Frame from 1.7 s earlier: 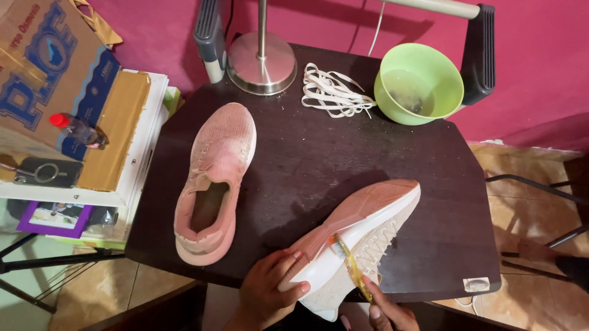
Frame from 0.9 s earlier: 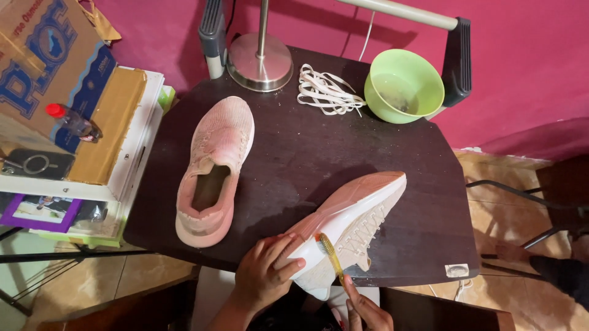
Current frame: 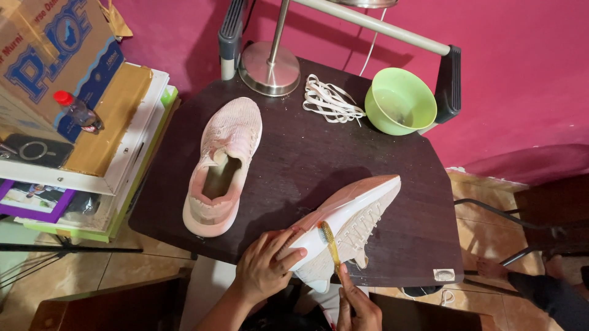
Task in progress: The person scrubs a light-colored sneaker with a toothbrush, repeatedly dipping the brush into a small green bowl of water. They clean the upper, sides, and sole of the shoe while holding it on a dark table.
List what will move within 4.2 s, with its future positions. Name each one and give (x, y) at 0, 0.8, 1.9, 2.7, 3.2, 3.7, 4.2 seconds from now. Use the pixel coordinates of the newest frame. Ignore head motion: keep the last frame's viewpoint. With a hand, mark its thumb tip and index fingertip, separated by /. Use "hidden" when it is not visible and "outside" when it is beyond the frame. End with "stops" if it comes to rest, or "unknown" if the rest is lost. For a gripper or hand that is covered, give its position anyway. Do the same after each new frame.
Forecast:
yellow toothbrush: (333, 248) (338, 249) (339, 239) (335, 254) (378, 219) (350, 235) (420, 204)
right hand: (343, 290)/(343, 264) (347, 295)/(350, 268) (353, 283)/(351, 259) (346, 290)/(355, 287) (395, 263)/(392, 235) (370, 273)/(368, 247) (424, 250)/(426, 219)

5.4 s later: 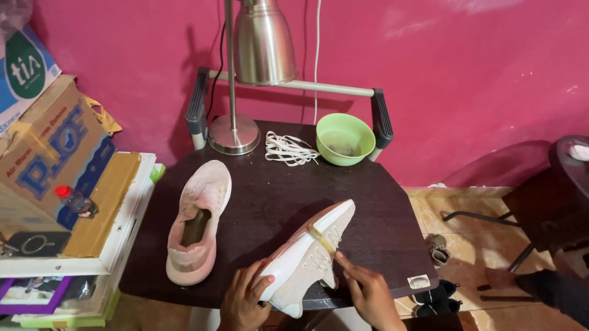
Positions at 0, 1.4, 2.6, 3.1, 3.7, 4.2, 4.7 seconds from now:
yellow toothbrush: (325, 243) (358, 216) (334, 238) (333, 245) (334, 236) (319, 256) (306, 286)
left hand: (257, 299)/(270, 278) (257, 297)/(270, 277) (258, 300)/(271, 277) (259, 300)/(270, 277) (282, 283)/(263, 253) (291, 287)/(273, 253) (297, 313)/(278, 258)
right hand: (350, 274)/(342, 252) (374, 262)/(365, 233) (366, 265)/(354, 243) (363, 265)/(350, 247) (347, 283)/(337, 259) (331, 305)/(316, 282) (324, 318)/(309, 296)

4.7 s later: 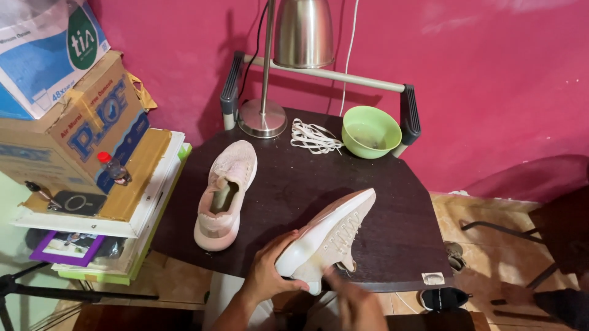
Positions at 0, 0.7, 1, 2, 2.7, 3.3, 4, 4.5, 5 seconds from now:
pale pink sneaker: (325, 239) (324, 239) (325, 238) (323, 238) (324, 237) (323, 238) (325, 225) (317, 211) (312, 211)
yellow toothbrush: (321, 264) (317, 283) (318, 279) (333, 254) (330, 257) (332, 251) (407, 231) (325, 251) (317, 254)
left hand: (310, 286)/(297, 234) (308, 285)/(293, 234) (308, 289)/(294, 235) (306, 289)/(292, 236) (308, 287)/(293, 235) (307, 286)/(293, 237) (271, 229)/(288, 225) (297, 253)/(289, 229) (289, 252)/(283, 234)
right hand: (336, 296)/(323, 273) (336, 312)/(328, 281) (335, 281)/(341, 277) (359, 277)/(346, 254) (347, 282)/(337, 267) (353, 280)/(341, 271) (404, 262)/(414, 242) (335, 286)/(335, 263) (335, 278)/(333, 254)

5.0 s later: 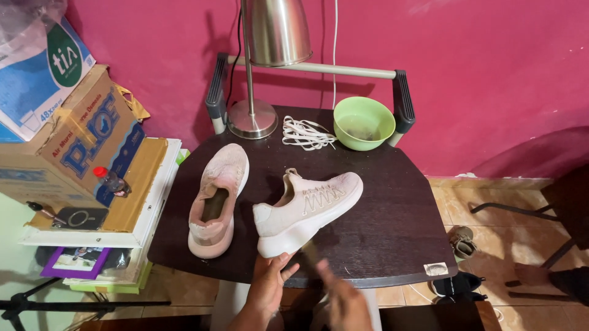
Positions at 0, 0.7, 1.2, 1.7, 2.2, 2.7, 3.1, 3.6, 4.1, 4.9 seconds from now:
pale pink sneaker: (306, 211) (298, 216) (301, 218) (302, 224) (290, 223) (287, 226) (288, 225) (286, 225) (288, 226) (286, 234)
yellow toothbrush: (313, 255) (311, 255) (323, 248) (359, 236) (390, 225) (361, 234) (310, 263) (308, 269) (322, 259) (354, 237)
left hand: (285, 255)/(279, 237) (273, 258)/(265, 237) (280, 264)/(267, 242) (282, 272)/(267, 245) (263, 267)/(258, 246) (262, 268)/(256, 247) (262, 265)/(255, 243) (260, 266)/(258, 247) (262, 268)/(257, 247) (260, 282)/(243, 256)
right hand: (332, 278)/(329, 254) (341, 285)/(335, 260) (346, 288)/(329, 261) (375, 282)/(368, 254) (391, 276)/(392, 245) (368, 277)/(366, 255) (334, 297)/(327, 275) (332, 305)/(325, 280) (340, 297)/(334, 273) (371, 273)/(368, 249)

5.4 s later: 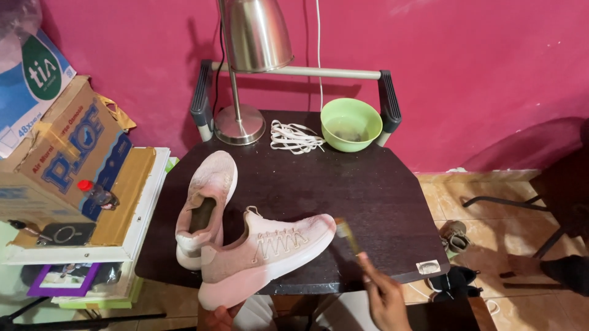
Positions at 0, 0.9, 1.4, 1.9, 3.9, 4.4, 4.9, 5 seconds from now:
pale pink sneaker: (264, 257) (261, 254) (256, 248) (255, 246) (292, 243) (288, 250) stops
yellow toothbrush: (351, 239) (352, 236) (351, 234) (350, 222) (310, 289) (328, 266) (328, 279) (330, 283)
left hand: (216, 287)/(240, 279) (220, 303)/(213, 272) (220, 297)/(200, 267) (220, 290)/(211, 270) (272, 291)/(227, 241) (272, 297)/(235, 244) stops
right hand: (360, 277)/(357, 253) (364, 277)/(363, 253) (364, 277)/(362, 252) (349, 264)/(353, 239) (332, 290)/(341, 315) (346, 303)/(345, 296) (349, 309)/(349, 307) (358, 317)/(347, 295)

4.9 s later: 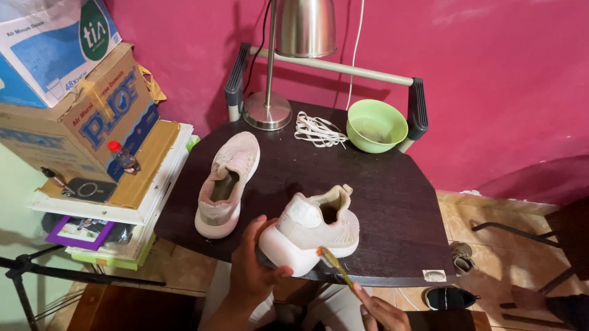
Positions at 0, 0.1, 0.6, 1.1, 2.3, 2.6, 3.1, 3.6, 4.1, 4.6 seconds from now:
yellow toothbrush: (339, 268) (342, 272) (342, 273) (339, 275) (337, 274) (333, 275) (327, 277) (333, 277) (333, 279) (335, 281)
left hand: (289, 273)/(262, 218) (289, 273)/(262, 218) (287, 275)/(260, 221) (290, 279)/(260, 226) (289, 282)/(257, 230) (288, 280)/(257, 229) (292, 283)/(259, 230) (295, 285)/(260, 231) (299, 288)/(261, 233) (300, 290)/(263, 233)
right hand: (356, 300)/(356, 297) (364, 308)/(358, 285) (361, 314)/(357, 288) (330, 319)/(352, 288) (337, 319)/(351, 290) (326, 322)/(346, 287) (345, 318)/(343, 294) (352, 314)/(347, 292) stops

